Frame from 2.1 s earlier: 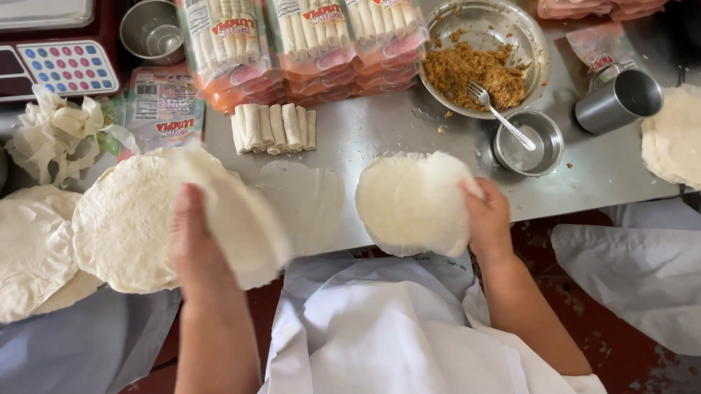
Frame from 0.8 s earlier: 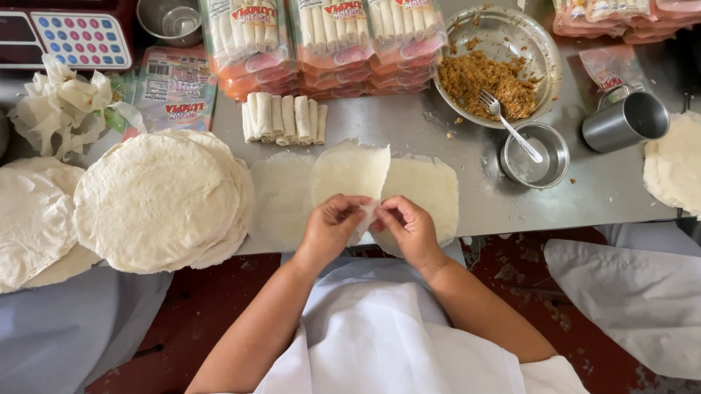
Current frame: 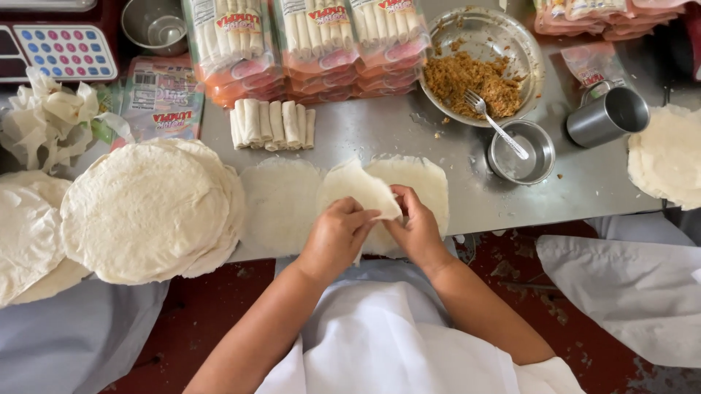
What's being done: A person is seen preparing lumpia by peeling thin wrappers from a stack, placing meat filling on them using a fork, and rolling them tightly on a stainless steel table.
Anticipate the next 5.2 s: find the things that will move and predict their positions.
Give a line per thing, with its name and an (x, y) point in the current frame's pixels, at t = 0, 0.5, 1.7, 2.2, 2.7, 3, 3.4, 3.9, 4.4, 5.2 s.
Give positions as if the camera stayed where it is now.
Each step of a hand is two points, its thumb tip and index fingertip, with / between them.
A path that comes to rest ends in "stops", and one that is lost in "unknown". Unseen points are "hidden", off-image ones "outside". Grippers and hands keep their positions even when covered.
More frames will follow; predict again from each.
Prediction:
thin round lumpia wrapper: (356, 197) (372, 226) (288, 203) stops
left hand: (371, 219)/(377, 215) (346, 202)/(350, 198) (328, 197)/(327, 180) (401, 230)/(403, 221) (404, 231)/(406, 219) (403, 234)/(411, 232) (417, 237)/(413, 218) (410, 224)/(408, 219) (414, 222)/(410, 218) (398, 212)/(402, 213)
right hand: (381, 217)/(383, 190) (416, 198)/(403, 211) (428, 202)/(418, 192) (420, 225)/(422, 207) (415, 224)/(419, 205) (431, 214)/(428, 211) (425, 216)/(424, 214) (421, 217)/(420, 212) (415, 221)/(414, 223) (408, 220)/(409, 220)

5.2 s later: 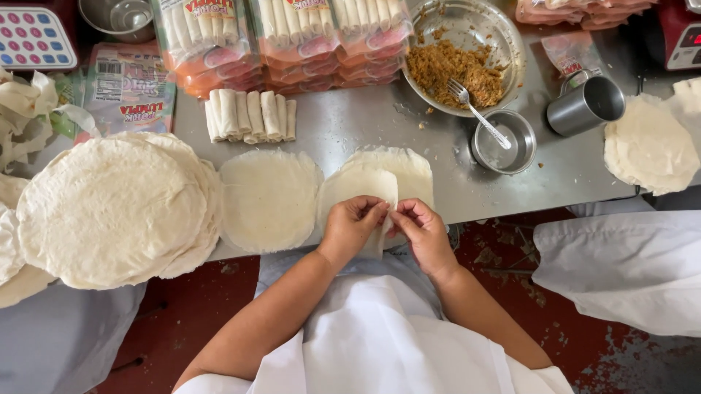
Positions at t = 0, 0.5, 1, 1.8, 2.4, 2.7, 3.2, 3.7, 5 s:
thin round lumpia wrapper: (359, 199) (355, 201) (357, 201) (366, 205) (375, 198) (374, 199) (375, 204) (384, 194) (379, 198)
left hand: (382, 205)/(386, 206) (385, 211)/(385, 211) (373, 206)/(373, 206) (391, 220)/(380, 203) (375, 206)/(376, 195) (393, 220)/(385, 205) (387, 223)/(379, 204) (349, 205)/(345, 187) (363, 195)/(372, 185)
right hand: (391, 213)/(393, 213) (396, 216)/(396, 215) (406, 214)/(399, 208) (397, 218)/(386, 211) (398, 211)/(393, 209) (401, 213)/(394, 209) (401, 216)/(390, 204) (408, 210)/(427, 168) (384, 201)/(380, 184)

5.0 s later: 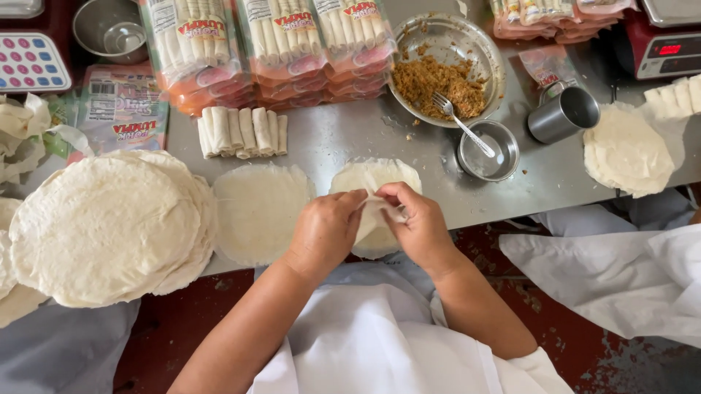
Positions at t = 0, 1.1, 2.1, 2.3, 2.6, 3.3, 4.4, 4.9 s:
thin round lumpia wrapper: (372, 208) (365, 205) (366, 216) (361, 216) (286, 209) (245, 232) hidden hidden
thin round lumpia wrapper: hidden hidden hidden (390, 217) (439, 209) (272, 187) (265, 212) (265, 212)
left hand: (356, 206)/(365, 196) (356, 213)/(349, 194) (351, 200)/(349, 196) (356, 192)/(360, 198) (252, 170)/(261, 181) (242, 237)/(222, 210) (403, 241)/(392, 216) (377, 214)/(381, 213)
right hand: (378, 211)/(373, 194) (386, 202)/(384, 198) (405, 206)/(394, 198) (401, 197)/(395, 199) (482, 181)/(481, 185) (283, 236)/(269, 227) (407, 221)/(402, 220) (405, 220)/(396, 213)

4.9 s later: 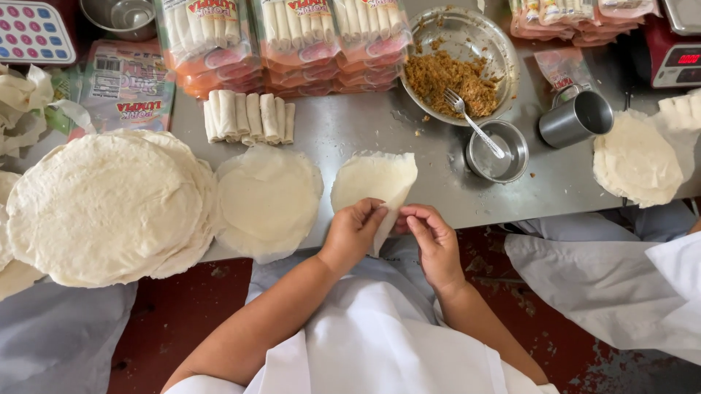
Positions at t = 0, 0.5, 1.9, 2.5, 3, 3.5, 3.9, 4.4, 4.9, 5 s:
thin round lumpia wrapper: (375, 195) (374, 195) (360, 217) (200, 198) (365, 196) (365, 191) (365, 196) (365, 198) (374, 212) (371, 210)
ragged-edged lumpia wrapper: hidden hidden (410, 213) (382, 192) (408, 178) stops
left hand: (382, 210)/(385, 210) (393, 215)/(395, 212) (346, 198)/(343, 196) (146, 155)/(157, 148) (371, 200)/(373, 191) (397, 220)/(393, 209) (379, 208)/(382, 202) (378, 205)/(382, 204) (353, 195)/(367, 187) (368, 205)/(376, 198)
right hand: (410, 217)/(402, 210) (397, 216)/(401, 217) (428, 196)/(417, 200) (416, 178)/(409, 187) (425, 198)/(403, 196) (408, 212)/(405, 208) (399, 218)/(393, 207) (400, 213)/(399, 218) (422, 224)/(416, 220) (412, 232)/(411, 214)

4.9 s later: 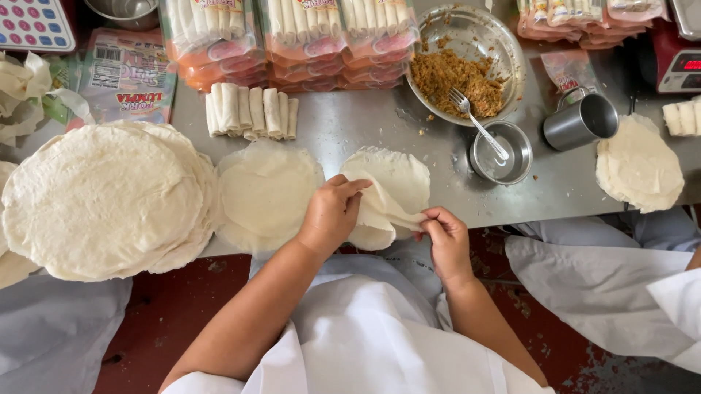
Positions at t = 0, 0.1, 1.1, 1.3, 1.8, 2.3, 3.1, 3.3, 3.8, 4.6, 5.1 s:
thin round lumpia wrapper: (375, 210) (372, 208) (347, 199) (273, 196) (260, 198) hidden hidden hidden hidden hidden hidden
thin round lumpia wrapper: hidden hidden (413, 213) (435, 208) (337, 173) (272, 195) stops
ragged-edged lumpia wrapper: (399, 178) (399, 178) (399, 178) (399, 178) (399, 178) (399, 178) (389, 199) (384, 196) (382, 197) (386, 208) (384, 216)
left hand: (354, 193)/(368, 185) (369, 203)/(377, 196) (318, 172)/(327, 186) (238, 147)/(245, 168) (253, 185)/(252, 167) (377, 231)/(383, 217) (392, 248)/(391, 242) (411, 215)/(402, 207) (397, 200)/(401, 200) (405, 214)/(403, 213) (405, 211)/(401, 213)
right hand: (422, 223)/(417, 219) (412, 231)/(411, 213) (445, 194)/(432, 209) (471, 191)/(463, 194) (379, 151)/(369, 136) (442, 191)/(440, 176) (433, 194)/(433, 181) (419, 199)/(419, 190) (408, 209)/(411, 196) (410, 212)/(409, 211) (411, 214)/(409, 212)

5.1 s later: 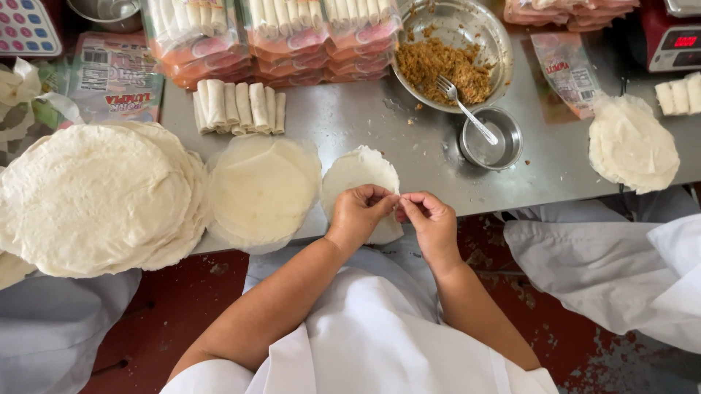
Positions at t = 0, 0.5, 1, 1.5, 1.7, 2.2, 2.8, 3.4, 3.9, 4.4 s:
ragged-edged lumpia wrapper: (360, 193) (365, 185) (358, 184) (349, 185) (356, 176) (365, 178) (355, 188) (353, 180) (351, 175) (352, 187)
left hand: (396, 199)/(392, 201) (378, 196)/(380, 193) (382, 202)/(384, 197) (388, 202)/(391, 193) (417, 236)/(404, 192) (399, 219)/(407, 210) (401, 212)/(397, 211) (404, 215)/(399, 213) (394, 201)/(394, 200) (397, 211)/(398, 209)
right hand: (402, 202)/(400, 200) (425, 190)/(420, 181) (414, 211)/(415, 206) (423, 209)/(422, 209) (414, 206)/(413, 205) (426, 199)/(426, 197) (400, 216)/(401, 214) (412, 208)/(407, 209) (409, 198)/(406, 205) (405, 213)/(405, 217)

